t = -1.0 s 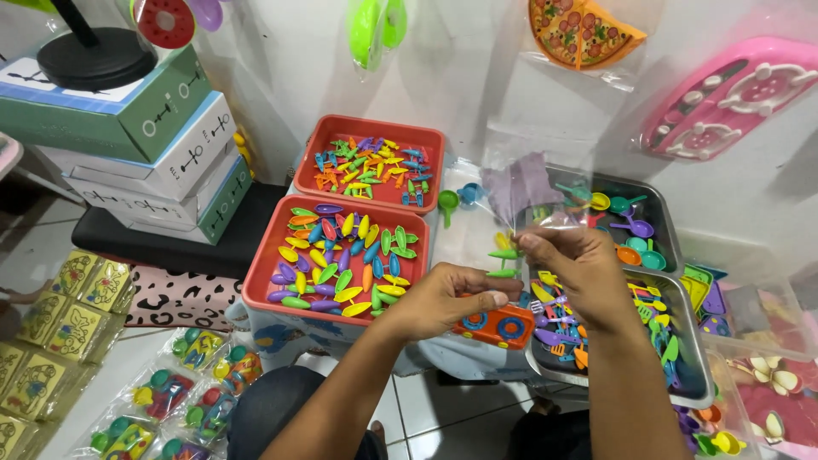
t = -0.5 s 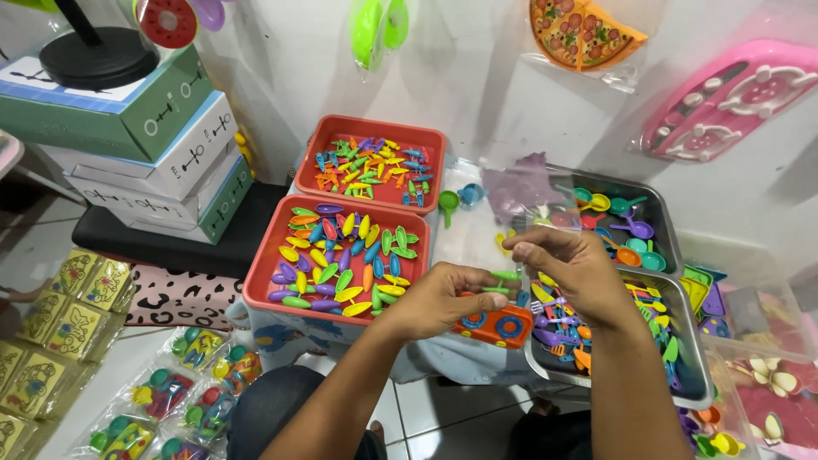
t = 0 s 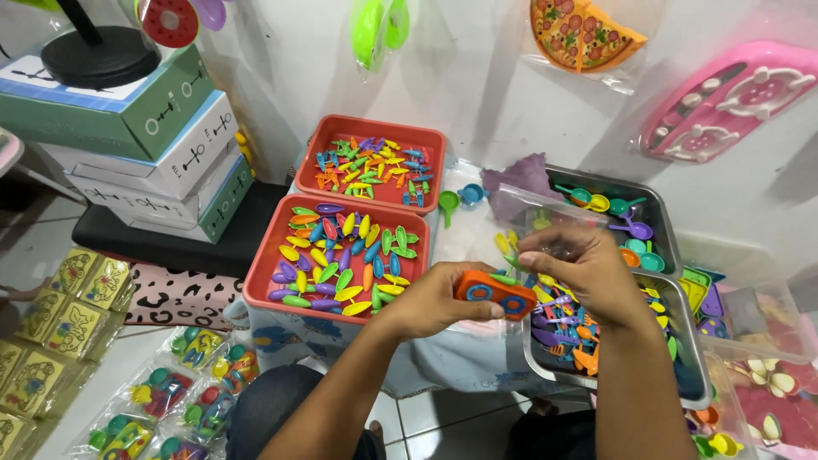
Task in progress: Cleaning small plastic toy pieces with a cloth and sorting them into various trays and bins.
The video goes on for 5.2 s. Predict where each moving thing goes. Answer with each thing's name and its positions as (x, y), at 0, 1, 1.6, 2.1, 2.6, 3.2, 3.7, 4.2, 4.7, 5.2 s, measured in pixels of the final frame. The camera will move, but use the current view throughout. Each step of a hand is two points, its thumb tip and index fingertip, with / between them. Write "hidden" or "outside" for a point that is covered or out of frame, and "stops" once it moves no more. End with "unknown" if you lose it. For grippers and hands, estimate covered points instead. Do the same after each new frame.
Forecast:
orange toy stove with small green pieces: (496, 295) (495, 283) (496, 280) (495, 283) (493, 280) (496, 281) (477, 329) (463, 315) (458, 311) (455, 314)
clear plastic bag: (543, 224) (502, 221) (513, 226) (493, 238) (498, 252) (497, 246) (471, 261) (467, 253) (462, 259) (461, 262)
pair of yellow toy pieces: (506, 243) (506, 243) (506, 243) (506, 243) (506, 243) (506, 243) (506, 243) (506, 243) (538, 229) (572, 215)
left hand: (494, 318)/(503, 286) (498, 303)/(497, 279) (499, 290)/(499, 273) (496, 281)/(498, 273) (502, 301)/(502, 274) (497, 283)/(501, 272) (465, 242)/(470, 202) (460, 223)/(471, 184) (463, 221)/(472, 187) (464, 227)/(476, 210)
right hand: (524, 261)/(522, 246) (512, 261)/(514, 205) (526, 249)/(522, 212) (511, 269)/(508, 225) (500, 276)/(501, 225) (518, 240)/(511, 229) (476, 289)/(465, 285) (533, 248)/(528, 232) (506, 238)/(509, 234) (590, 235)/(593, 210)

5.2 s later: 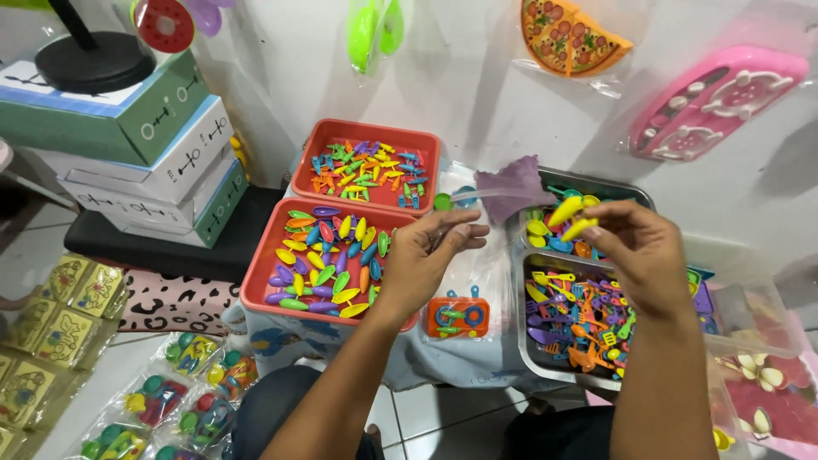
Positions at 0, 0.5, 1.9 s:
orange toy stove with small green pieces: (458, 317) (479, 318) (476, 322)
clear plastic bag: (463, 266) (500, 281) (489, 281)
pair of yellow toy pieces: (571, 218) (574, 235) (534, 256)
left hand: (466, 231)/(477, 215) (500, 266)/(506, 245) (494, 253)/(507, 238)
right hand: (589, 238)/(591, 214) (584, 266)/(591, 248) (537, 268)/(540, 248)

